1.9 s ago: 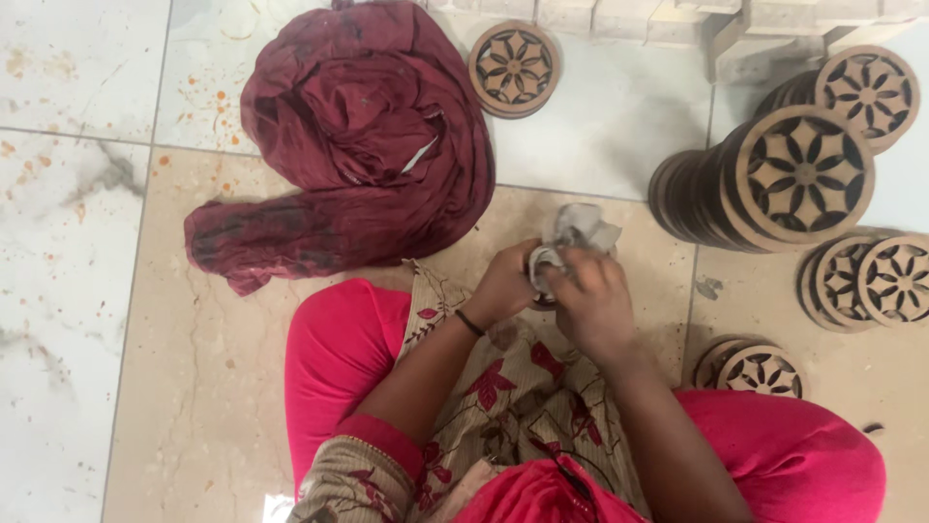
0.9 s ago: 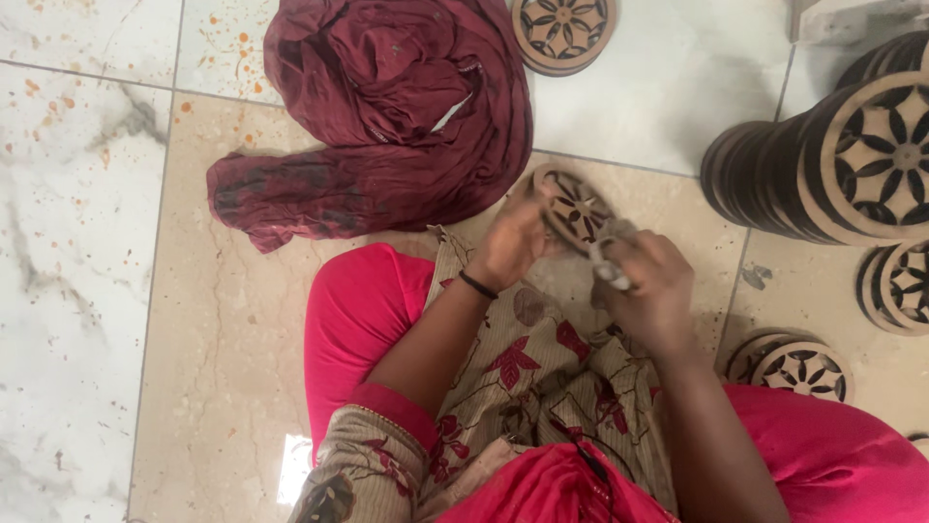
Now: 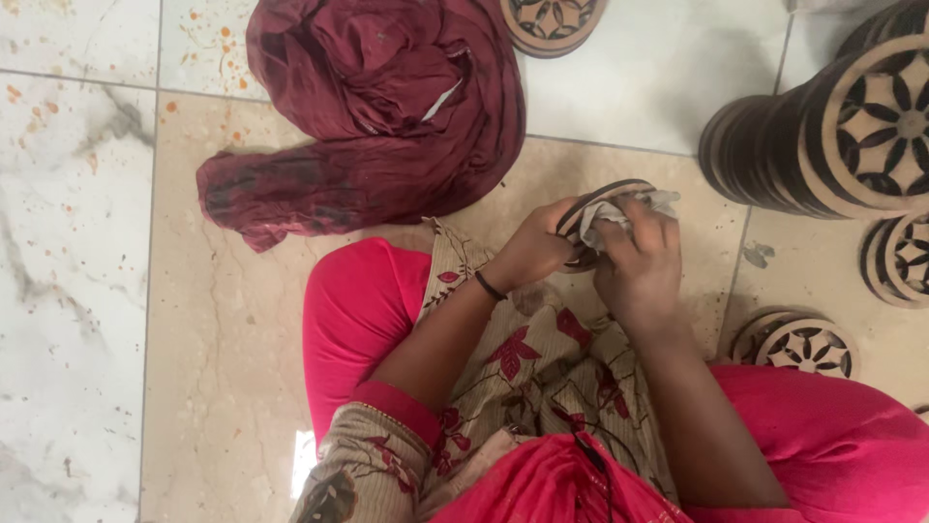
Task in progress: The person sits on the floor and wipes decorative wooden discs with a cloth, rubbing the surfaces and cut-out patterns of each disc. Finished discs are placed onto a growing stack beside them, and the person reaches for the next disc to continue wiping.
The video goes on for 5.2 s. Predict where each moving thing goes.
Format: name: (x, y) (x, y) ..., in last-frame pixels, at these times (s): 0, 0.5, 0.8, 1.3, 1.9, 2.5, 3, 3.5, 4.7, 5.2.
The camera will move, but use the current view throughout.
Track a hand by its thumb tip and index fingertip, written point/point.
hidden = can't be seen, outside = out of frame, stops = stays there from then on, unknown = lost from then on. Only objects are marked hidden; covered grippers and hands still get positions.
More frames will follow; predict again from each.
grey wiping cloth: (610, 218) (618, 213) (622, 215) (663, 204) (621, 221) (591, 235) (539, 206) (527, 209) (563, 191) (592, 159)
wooden disc with flower cut-outs: (599, 221) (602, 218) (600, 220) (583, 200) (569, 190) (555, 165) (841, 131) (904, 134) stops
wooden disc with flower cut-outs: (553, 4) (553, 4) (553, 4) (553, 4) (553, 4) (553, 4) (553, 4) (553, 4) (558, 100) (610, 175)
left hand: (578, 249)/(603, 212) (580, 246)/(601, 207) (582, 243)/(604, 203) (546, 221)/(559, 176) (535, 217)/(543, 164) (511, 195)/(505, 150) (734, 167)/(727, 115) (742, 203)/(732, 88) (521, 112)/(522, 90) (553, 142)/(555, 145)
right hand: (615, 248)/(602, 221) (617, 246)/(612, 213) (623, 238)/(623, 205) (647, 223)/(659, 195) (620, 250)/(600, 226) (596, 239)/(592, 214) (547, 235)/(541, 200) (532, 233)/(531, 211) (561, 221)/(564, 181) (569, 186)/(593, 152)

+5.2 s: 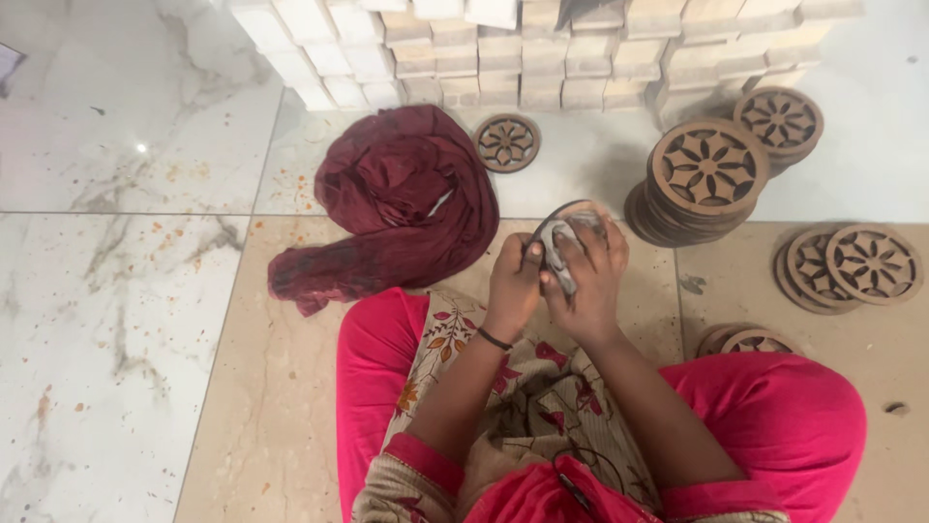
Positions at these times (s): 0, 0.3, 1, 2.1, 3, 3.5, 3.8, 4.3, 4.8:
grey wiping cloth: (563, 247) (583, 236) (631, 192) (564, 266) (606, 271) (613, 273) (640, 270) (612, 264) (597, 265)
wooden disc with flower cut-outs: (569, 244) (569, 252) (582, 235) (573, 252) (565, 269) (573, 275) (577, 270) (560, 263) (556, 263)
left hand: (535, 244)/(538, 247) (547, 239)/(550, 241) (549, 198)/(553, 199) (558, 255)/(564, 238) (563, 290)/(563, 265) (577, 304)/(575, 277) (568, 324)/(553, 304) (602, 452)/(579, 435) (615, 467)/(610, 449)
right hand: (551, 271)/(562, 241) (583, 268)/(580, 229) (616, 202)/(634, 172) (569, 294)/(570, 262) (598, 289)/(606, 260) (604, 291)/(625, 245) (623, 276)/(640, 246) (598, 269)/(614, 240) (583, 272)/(598, 243)

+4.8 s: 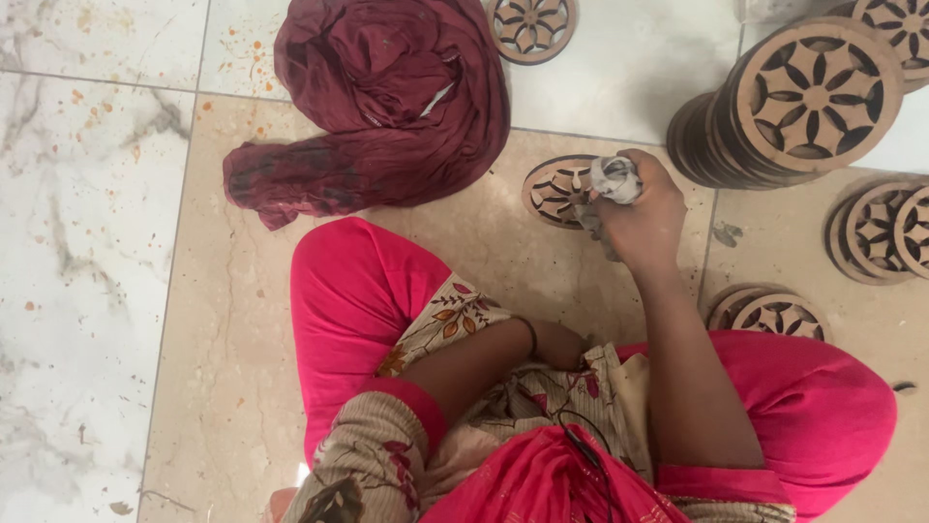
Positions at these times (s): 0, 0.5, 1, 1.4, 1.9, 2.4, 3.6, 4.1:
grey wiping cloth: (613, 183) (577, 206) (639, 188) (661, 179) (628, 186) (647, 178) (527, 215) (517, 221)
wooden disc with flower cut-outs: (570, 192) (544, 210) (577, 209) (592, 189) (599, 199) (599, 193) (767, 98) (776, 111)
left hand: (589, 374)/(586, 356) (545, 238)/(537, 186) (558, 203)/(550, 196) (564, 191)/(555, 183) (592, 207)/(589, 177) (580, 195)/(589, 174) (717, 124)/(714, 111) (727, 211)/(754, 128)
right hand: (596, 190)/(619, 157) (564, 220)/(590, 173) (620, 205)/(641, 169) (653, 210)/(645, 174) (626, 211)/(627, 175) (640, 207)/(642, 166) (538, 235)/(526, 203) (528, 243)/(519, 213)

